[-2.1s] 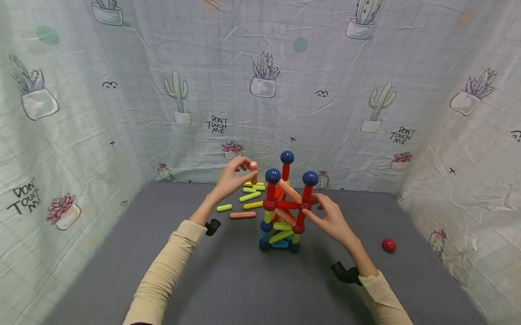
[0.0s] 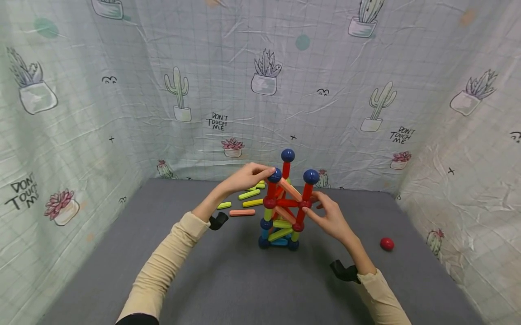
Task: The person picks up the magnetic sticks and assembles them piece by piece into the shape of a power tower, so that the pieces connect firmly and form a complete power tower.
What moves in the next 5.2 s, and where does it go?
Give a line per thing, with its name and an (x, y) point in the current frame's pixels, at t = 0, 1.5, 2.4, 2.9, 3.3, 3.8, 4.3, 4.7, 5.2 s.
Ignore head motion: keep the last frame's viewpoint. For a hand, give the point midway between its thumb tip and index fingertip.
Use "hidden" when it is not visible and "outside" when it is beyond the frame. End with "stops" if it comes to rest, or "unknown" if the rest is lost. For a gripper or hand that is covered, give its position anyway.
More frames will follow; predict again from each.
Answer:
long orange magnetic stick: (242, 212) (242, 212) (245, 198) (307, 176) (308, 189) hidden hidden hidden hidden
left hand: (274, 174) (269, 185) (243, 200) (307, 178) (310, 189) (313, 188) (310, 194) (305, 196) (301, 192)
right hand: (303, 203) (291, 218) (310, 199) stops

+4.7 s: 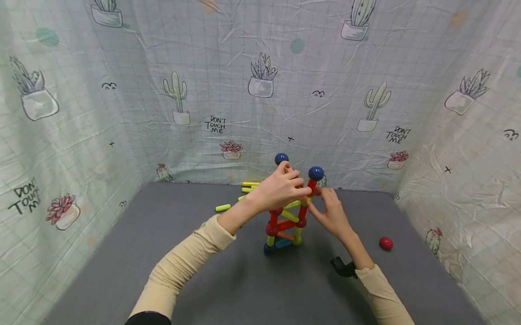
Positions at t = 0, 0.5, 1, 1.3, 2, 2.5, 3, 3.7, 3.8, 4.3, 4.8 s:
magnetic stick and ball tower: (288, 212) (288, 212) (288, 211) (288, 210) (287, 211) (278, 207) stops
long orange magnetic stick: hidden hidden (296, 191) (295, 190) (292, 191) (277, 186) stops
short lime green magnetic stick: (223, 208) (223, 208) (223, 208) (223, 208) (223, 208) (223, 208) (223, 208) (227, 184) (235, 169) (279, 169) (278, 174)
left hand: (303, 195) (299, 190) (294, 189) (289, 184) (273, 207) (260, 193) (229, 195) (228, 187) (238, 173) (279, 171) (269, 169)
right hand: (309, 199) (309, 197) (309, 192) (308, 192) (305, 202) (295, 211) (296, 211) (296, 201) (298, 196) (293, 187) (294, 194)

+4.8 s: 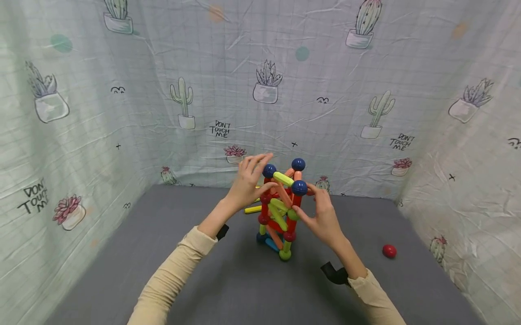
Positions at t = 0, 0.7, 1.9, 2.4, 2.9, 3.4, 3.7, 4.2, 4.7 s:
magnetic stick and ball tower: (282, 211) (297, 217) stops
long orange magnetic stick: (298, 176) (308, 198) stops
short lime green magnetic stick: (251, 193) (251, 193) (251, 193) (248, 200) (253, 186) (260, 166) (288, 173) (315, 187) (311, 186)
left hand: (274, 173) (278, 193) (251, 195) (244, 199) (238, 203) (259, 170) (287, 175) (315, 191) (310, 191)
right hand: (298, 198) (292, 225) (320, 210) (320, 210) (321, 210) (328, 195) (331, 188) (329, 181) (325, 181)

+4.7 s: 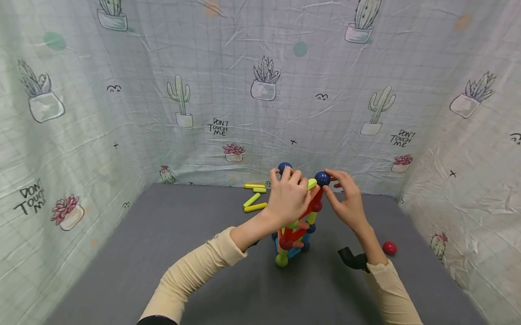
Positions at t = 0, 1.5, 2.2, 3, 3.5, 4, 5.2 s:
short lime green magnetic stick: (260, 190) (260, 190) (260, 191) (237, 199) (248, 168) (297, 157) (305, 172)
left hand: (308, 189) (258, 196) (260, 194) (237, 198) (249, 171) (296, 160) (307, 178)
right hand: (324, 180) (318, 211) (318, 210) (319, 208) (330, 186) (326, 177) (323, 178)

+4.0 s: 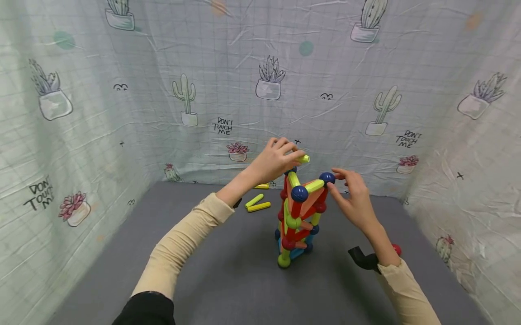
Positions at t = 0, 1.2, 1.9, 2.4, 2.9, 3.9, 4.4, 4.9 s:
short lime green magnetic stick: (301, 158) (310, 174) stops
long yellow magnetic stick: (259, 207) (259, 207) (259, 207) (259, 207) (261, 207) (295, 167) (301, 169) (301, 169)
left hand: (300, 162) (312, 180) (276, 173) (257, 204) (256, 209) (294, 176) (287, 166) (255, 198)
right hand: (330, 179) (327, 180) (325, 204) (321, 209) stops

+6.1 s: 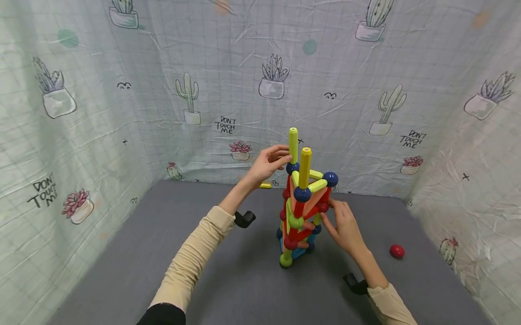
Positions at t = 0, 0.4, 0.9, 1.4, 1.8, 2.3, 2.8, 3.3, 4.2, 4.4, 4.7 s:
long yellow magnetic stick: (265, 186) (265, 186) (265, 186) (262, 190) (259, 203) (259, 156) (323, 126) (334, 159) stops
left hand: (288, 152) (260, 170) (260, 187) (258, 191) (255, 201) (262, 158) (324, 119) (338, 153) (318, 115) (287, 115) (288, 134)
right hand: (323, 209) (323, 209) (324, 210) (323, 209) (323, 210) (324, 211) (324, 210) (323, 210) (370, 229) (386, 245) (390, 249)

